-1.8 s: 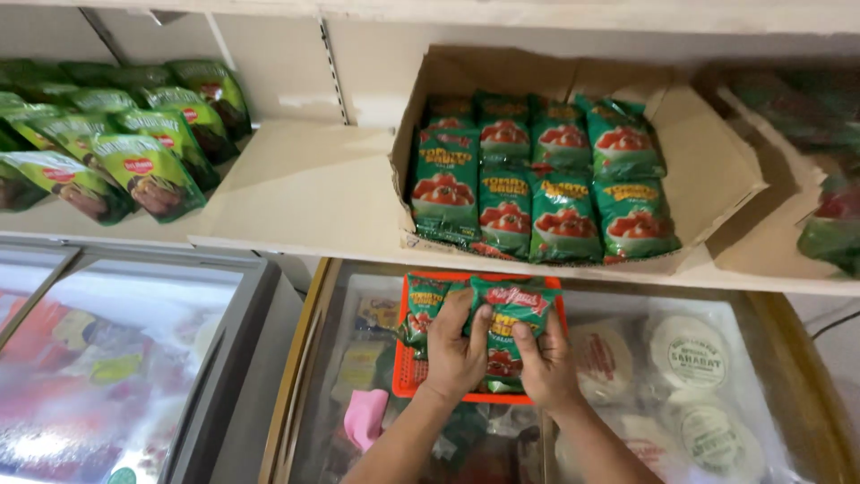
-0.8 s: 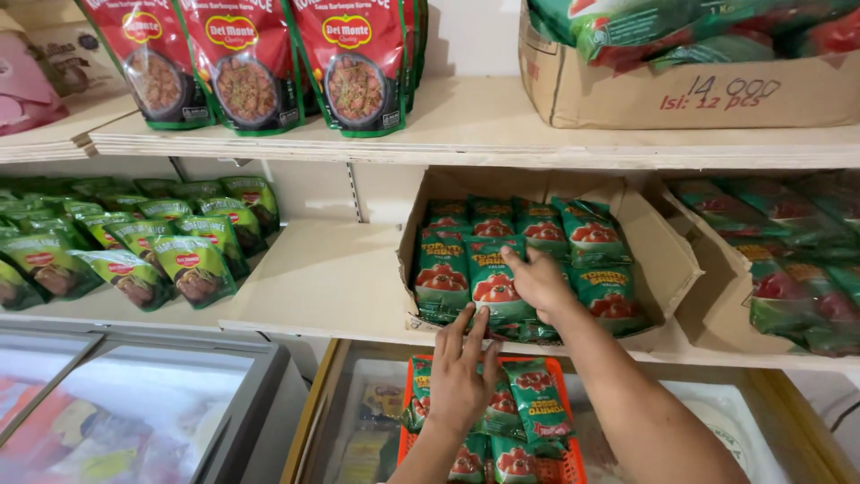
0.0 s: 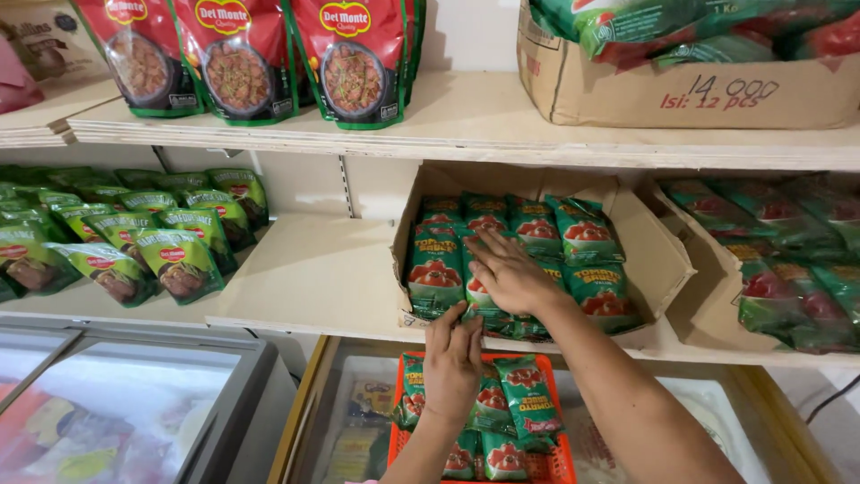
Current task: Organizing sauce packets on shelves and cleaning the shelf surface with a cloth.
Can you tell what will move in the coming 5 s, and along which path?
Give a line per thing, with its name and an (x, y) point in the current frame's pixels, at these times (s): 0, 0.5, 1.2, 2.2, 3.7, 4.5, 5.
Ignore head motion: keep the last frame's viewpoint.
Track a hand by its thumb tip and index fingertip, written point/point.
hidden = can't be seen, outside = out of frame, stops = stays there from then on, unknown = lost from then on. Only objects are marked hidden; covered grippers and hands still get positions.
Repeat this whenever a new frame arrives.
green tomato sauce packet: (489, 280) (506, 276) stops
green tomato sauce packet: (461, 457) (461, 457) (475, 453) (492, 483) (566, 286) (564, 272) (564, 274)
left hand: (478, 331)/(478, 319) (484, 368)/(475, 333) (485, 480)/(442, 444) (481, 447)/(484, 466) (546, 254)/(547, 237) stops
right hand: (473, 263)/(471, 240) (486, 295)/(492, 261) (492, 460)/(482, 444) outside/(501, 441) (572, 283)/(579, 252) (539, 314)/(549, 283) (538, 316)/(551, 282)

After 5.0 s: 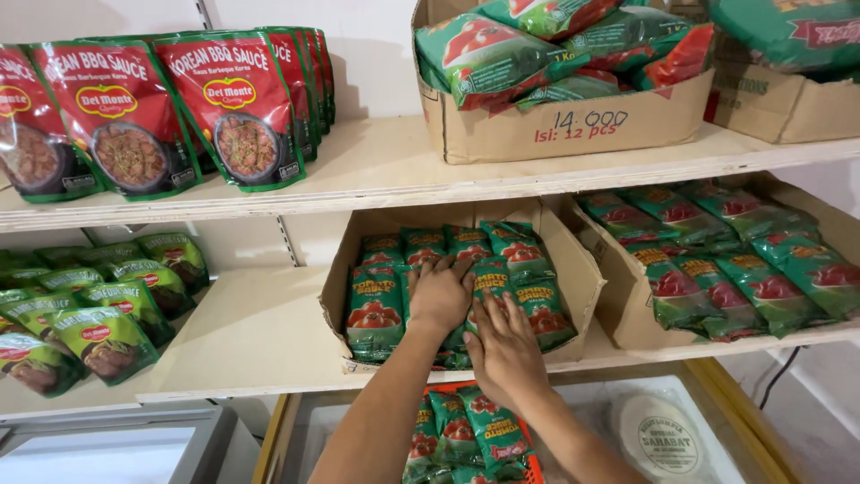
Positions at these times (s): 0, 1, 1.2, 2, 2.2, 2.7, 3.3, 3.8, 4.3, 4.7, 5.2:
green tomato sauce packet: (423, 436) (423, 436) (423, 436) (390, 434) (390, 434) (391, 437) outside (437, 452) (491, 351) (523, 302) (534, 282)
left hand: (470, 276)/(469, 259) (439, 437)/(445, 413) (420, 456)/(425, 436) (383, 467)/(381, 465) (387, 458)/(378, 463) (376, 452)/(383, 450) (397, 464)/outside (419, 435)/(423, 427) (469, 323)/(453, 340) (498, 267)/(477, 260) (507, 254)/(492, 254)
right hand: (468, 336)/(477, 302) (440, 448)/(437, 413) (426, 473)/(430, 461) outside outside (419, 459)/(418, 461) outside outside/(460, 444) (521, 398)/(526, 338) (548, 344)/(551, 321) (539, 337)/(551, 307)

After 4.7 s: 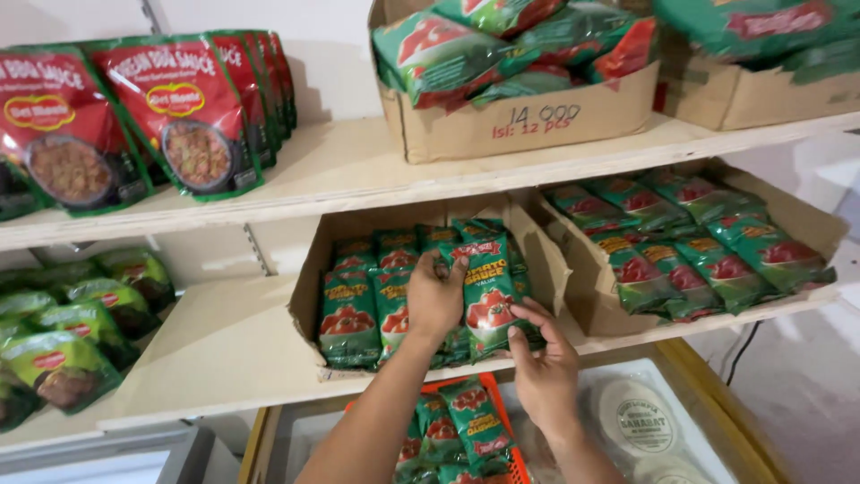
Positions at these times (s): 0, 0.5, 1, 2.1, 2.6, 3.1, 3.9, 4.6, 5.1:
green tomato sauce packet: (488, 296) (501, 277) (514, 283) (522, 291) (516, 299) stops
green tomato sauce packet: (438, 426) (438, 426) (438, 426) (438, 426) (438, 426) (434, 435) (432, 454) (431, 477) (441, 469)
left hand: (463, 263)/(443, 257) (474, 251)/(460, 251) (489, 254)/(475, 250) (494, 259)/(487, 254) (470, 441)/(474, 430) (421, 476)/(414, 457) (426, 467)/(426, 473) (424, 465)/(427, 462) (433, 479)/(424, 436)
right hand: (510, 334)/(513, 312) (502, 328)/(512, 299) (497, 326)/(509, 301) (486, 362)/(511, 323) (447, 445)/(456, 403) outside/(447, 469) outside/(440, 439) outside outside/(448, 480)

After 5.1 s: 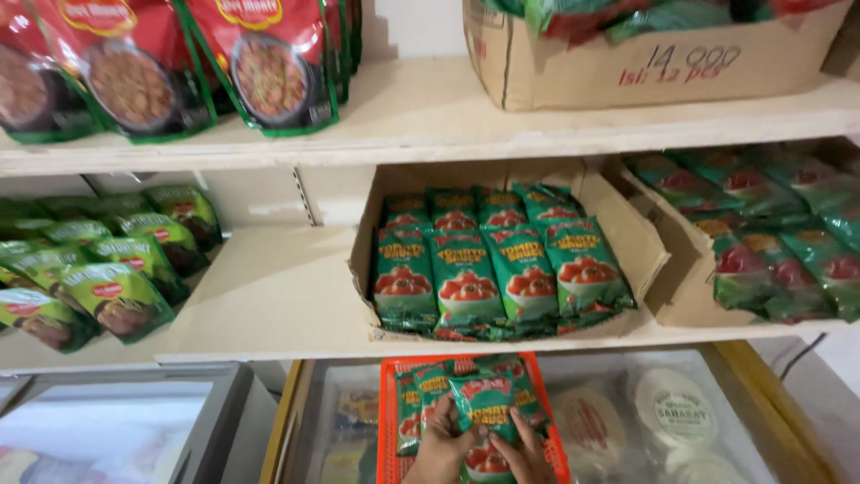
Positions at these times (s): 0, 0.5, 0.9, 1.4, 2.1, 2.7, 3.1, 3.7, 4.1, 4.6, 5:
green tomato sauce packet: (486, 425) (506, 391) (499, 307) (417, 205) (402, 216) (405, 218) (408, 212) (417, 210) stops
left hand: (482, 434)/(474, 393) (497, 405)/(484, 347) (475, 299)/(454, 254) (473, 335)/(452, 290) (474, 353)/(459, 297) (475, 351)/(463, 296) (475, 350)/(462, 296) (463, 406)/(465, 390) (471, 482)/(448, 440) (477, 481)/outside (482, 465)/(480, 462)
right hand: (493, 455)/(491, 436) (509, 413)/(521, 377) (490, 354)/(505, 297) (434, 231)/(423, 187) (401, 205)/(415, 181) (397, 222)/(402, 193) (396, 231)/(405, 197) (465, 401)/(460, 384) (493, 446)/(489, 421) (493, 466)/(490, 443) (496, 458)/(493, 437)

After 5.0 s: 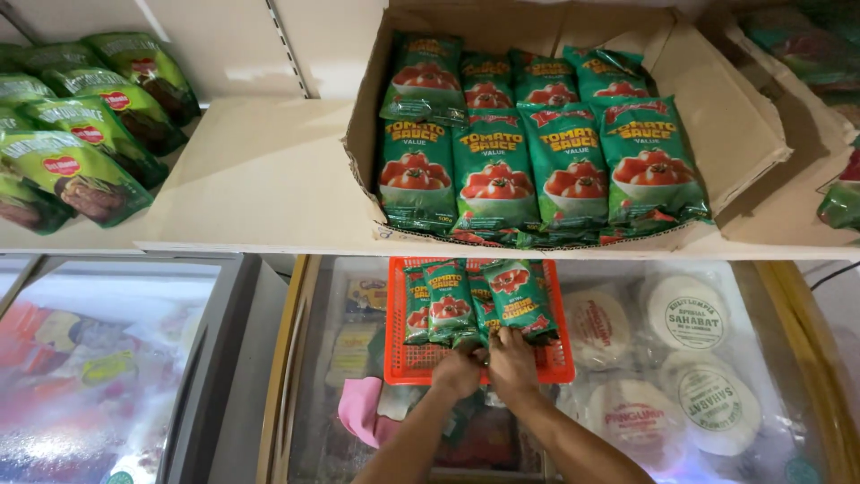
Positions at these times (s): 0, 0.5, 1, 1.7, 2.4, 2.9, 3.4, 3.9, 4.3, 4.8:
green tomato sauce packet: (484, 320) (484, 327) (533, 367) (554, 223) (530, 95) (497, 79) (495, 77) (491, 71) (508, 75) (508, 75)
left hand: (480, 358)/(478, 354) (485, 323)/(507, 328) (504, 348)/(510, 310) (516, 198)/(505, 158) (501, 189)/(488, 154) (517, 197)/(495, 158) (536, 215)/(504, 151) (538, 213)/(509, 152) (508, 312)/(506, 278) (485, 377)/(474, 351)
right hand: (495, 353)/(494, 334) (488, 358)/(483, 327) (558, 335)/(525, 318) (578, 175)/(582, 145) (550, 30)/(540, 59) (515, 47)/(509, 58) (471, 72)/(483, 39) (467, 74)/(481, 32) (467, 266)/(459, 249) (493, 333)/(494, 308)

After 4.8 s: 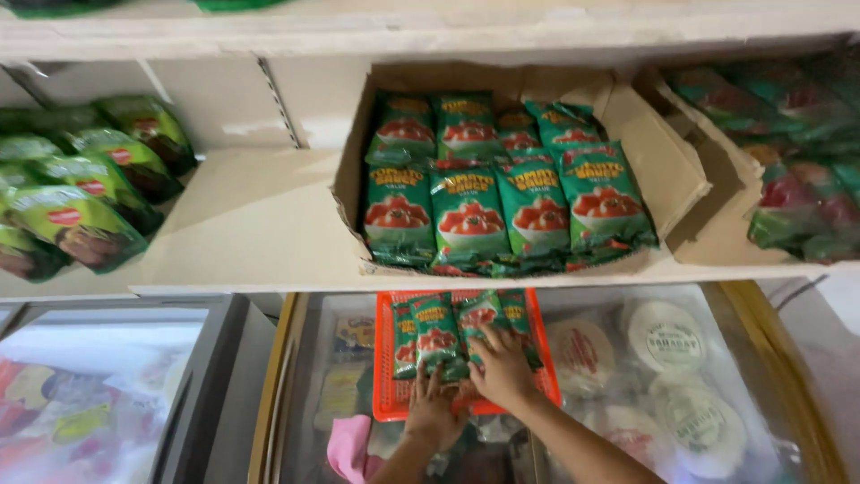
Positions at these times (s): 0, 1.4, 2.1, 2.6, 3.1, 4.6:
green tomato sauce packet: (481, 323) (474, 378) (496, 383) (525, 356) (557, 299) (496, 128)
left hand: (467, 409)/(456, 384) (472, 379)/(470, 380) (458, 377)/(460, 363) (490, 348)/(487, 318) (483, 320)/(487, 286) (477, 321)/(480, 287)
right hand: (471, 362)/(471, 338) (486, 431)/(474, 402) (499, 380)/(499, 367) (527, 358)/(536, 335) (554, 290)/(567, 268) (502, 107)/(511, 113)

